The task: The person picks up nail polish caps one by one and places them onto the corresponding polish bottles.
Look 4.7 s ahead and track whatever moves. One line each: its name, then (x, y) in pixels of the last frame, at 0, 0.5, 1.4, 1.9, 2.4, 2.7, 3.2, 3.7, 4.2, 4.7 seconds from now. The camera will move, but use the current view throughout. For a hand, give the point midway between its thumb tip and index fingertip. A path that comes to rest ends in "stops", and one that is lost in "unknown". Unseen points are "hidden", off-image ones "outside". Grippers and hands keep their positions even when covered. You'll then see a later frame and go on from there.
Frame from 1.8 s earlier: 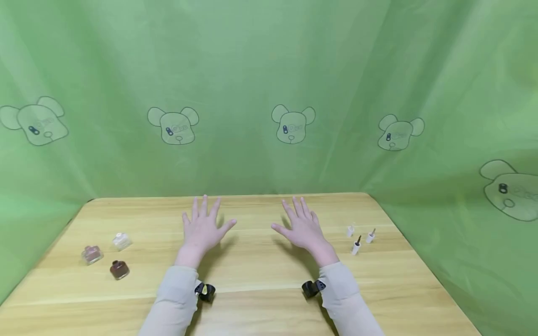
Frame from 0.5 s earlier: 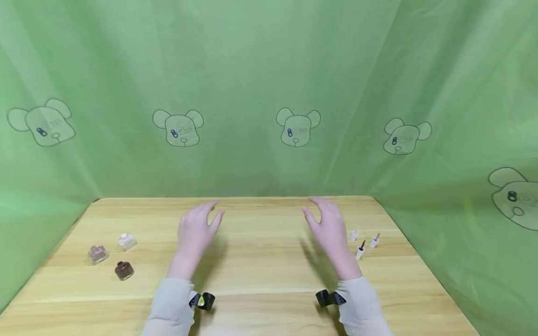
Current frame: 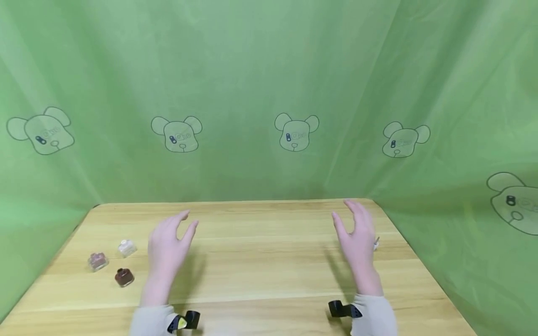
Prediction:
dark red nail polish bottle: (124, 277) (124, 277) (124, 277) (124, 277) (124, 277) (124, 277) (123, 275) (124, 273) (138, 262) (156, 247)
white cap with dark red brush: (360, 255) (360, 255) (360, 255) (360, 255) (360, 255) (360, 255) (359, 254) (358, 253) (344, 248) (322, 242)
left hand: (208, 215) (168, 228) (135, 252) (139, 263) (143, 270) (144, 272) (143, 274) (144, 273) (156, 261) (176, 246)
right hand: (351, 207) (372, 223) (376, 242) (369, 250) (370, 253) (369, 254) (368, 254) (367, 255) (353, 250) (333, 242)

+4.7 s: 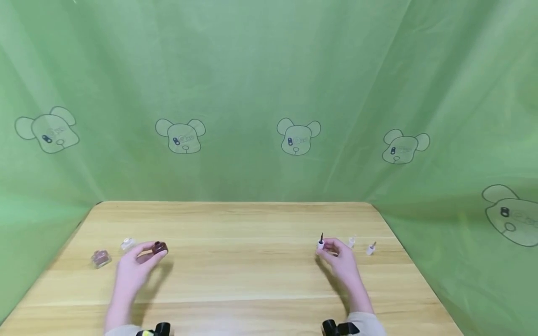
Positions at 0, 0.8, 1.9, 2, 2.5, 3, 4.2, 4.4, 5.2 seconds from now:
dark red nail polish bottle: (160, 247) (208, 235) (235, 240) (236, 240) (241, 242) (242, 243) (250, 246) stops
white cap with dark red brush: (320, 245) (292, 232) (275, 236) (275, 236) (271, 237) (269, 240) (266, 244) (265, 245) (261, 238)
left hand: (178, 245) (226, 233) (255, 237) (256, 238) (260, 240) (260, 241) (270, 246) stops
right hand: (331, 245) (303, 232) (286, 236) (286, 236) (283, 237) (281, 240) (277, 243) (276, 244) (275, 233)

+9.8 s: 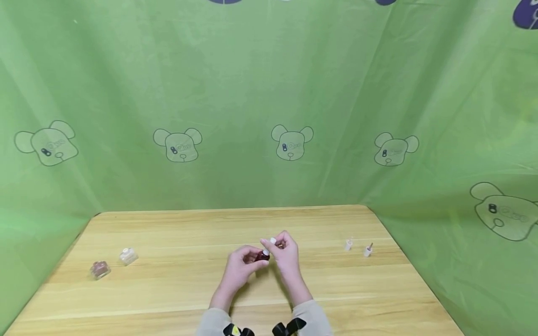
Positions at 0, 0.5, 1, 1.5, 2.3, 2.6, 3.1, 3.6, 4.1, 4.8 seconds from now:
dark red nail polish bottle: (262, 257) (260, 254) (260, 255) (255, 254) (215, 241) (207, 236) (199, 231) (196, 228) stops
white cap with dark red brush: (270, 246) (267, 243) (266, 245) (261, 244) (215, 232) (207, 228) (197, 222) (195, 220) stops
left hand: (278, 256) (276, 252) (275, 254) (271, 251) (232, 238) (224, 234) (215, 228) (213, 226) stops
right hand: (280, 240) (280, 236) (279, 240) (276, 238) (323, 223) (344, 223) (381, 236) (390, 246) (386, 246) (383, 246)

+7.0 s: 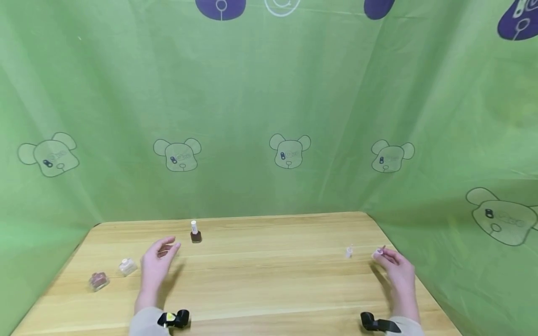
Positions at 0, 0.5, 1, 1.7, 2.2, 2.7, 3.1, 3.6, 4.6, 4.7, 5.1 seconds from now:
mauve pink nail polish bottle: (99, 281) (99, 281) (99, 281) (99, 281) (99, 281) (96, 280) (97, 279) (100, 277) (117, 251) (123, 248) (147, 238)
white cap with pink brush: (379, 252) (373, 239) (354, 230) (317, 233) (296, 244) (282, 254) stops
left hand: (192, 239) (177, 231) (144, 236) (112, 257) (110, 266) (115, 274) (117, 274) (118, 272) (135, 247) (142, 244) (166, 234)
right hand: (387, 250) (383, 237) (363, 228) (328, 232) (307, 241) (293, 252) stops

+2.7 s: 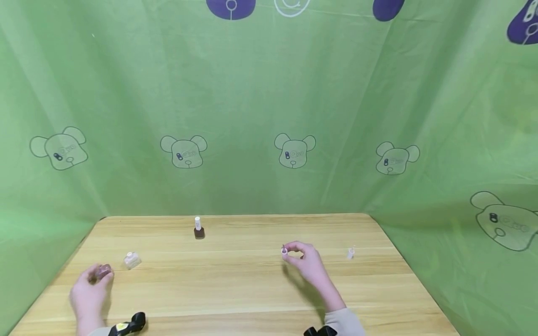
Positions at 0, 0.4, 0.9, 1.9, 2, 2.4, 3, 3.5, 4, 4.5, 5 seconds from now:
mauve pink nail polish bottle: (103, 273) (103, 272) (106, 270) (123, 244) (129, 241) (152, 233) (190, 229) (221, 234) (240, 242) (254, 250) (258, 254)
left hand: (120, 267) (122, 267) (123, 265) (141, 241) (147, 239) (171, 229) (207, 227) (239, 233) (259, 241) (272, 250) (275, 253)

